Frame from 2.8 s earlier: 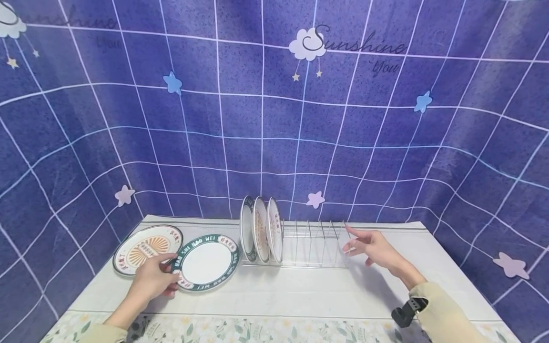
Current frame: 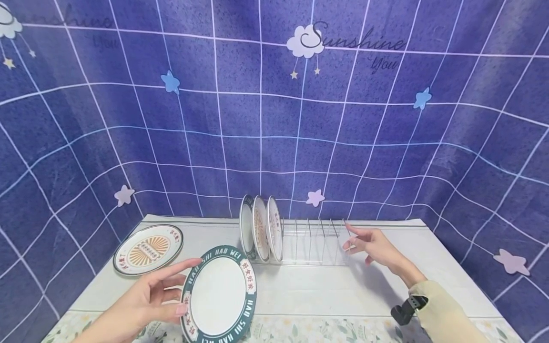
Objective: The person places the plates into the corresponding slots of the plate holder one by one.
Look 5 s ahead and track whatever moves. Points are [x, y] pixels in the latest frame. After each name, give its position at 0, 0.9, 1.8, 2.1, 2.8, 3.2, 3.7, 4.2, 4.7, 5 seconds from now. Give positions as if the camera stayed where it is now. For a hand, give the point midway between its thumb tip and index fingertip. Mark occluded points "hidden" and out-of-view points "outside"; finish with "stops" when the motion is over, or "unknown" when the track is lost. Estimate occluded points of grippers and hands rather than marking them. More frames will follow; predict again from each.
green-rimmed white plate: [219, 295] [262, 278] [276, 245] [280, 237] [288, 232] stops
left hand: [185, 283] [234, 274] [260, 242] [267, 233] [284, 229] [288, 228] [281, 226] stops

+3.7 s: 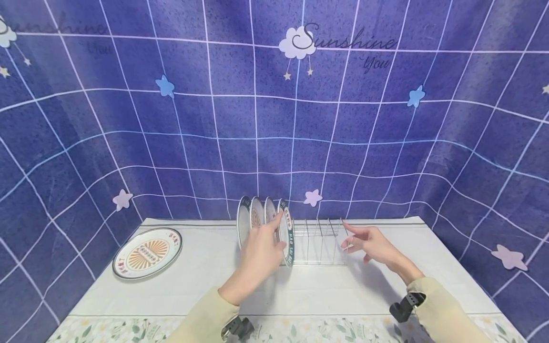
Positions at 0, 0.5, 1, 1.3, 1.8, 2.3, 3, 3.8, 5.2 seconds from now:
white plate with orange sunburst: [148, 254] [148, 254] [148, 254] [148, 254] [148, 254] [148, 254] [148, 254] [146, 252] [174, 259]
left hand: [278, 226] [280, 224] [279, 224] [279, 224] [266, 233] [205, 246] [118, 259] [115, 263] [147, 254]

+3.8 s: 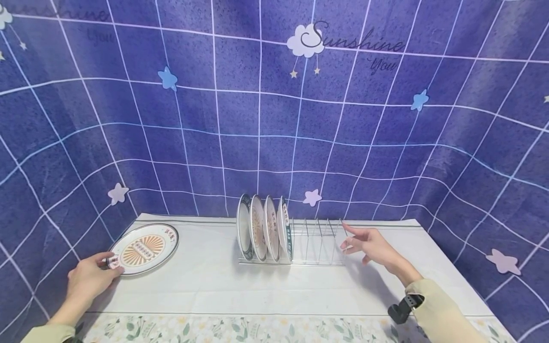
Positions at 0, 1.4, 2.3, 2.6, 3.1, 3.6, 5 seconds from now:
white plate with orange sunburst: [143, 249] [173, 256] [178, 263] [185, 271] [206, 281] [232, 292] [294, 250]
left hand: [110, 260] [143, 251] [146, 249] [151, 257] [170, 270] [193, 286] [278, 239]

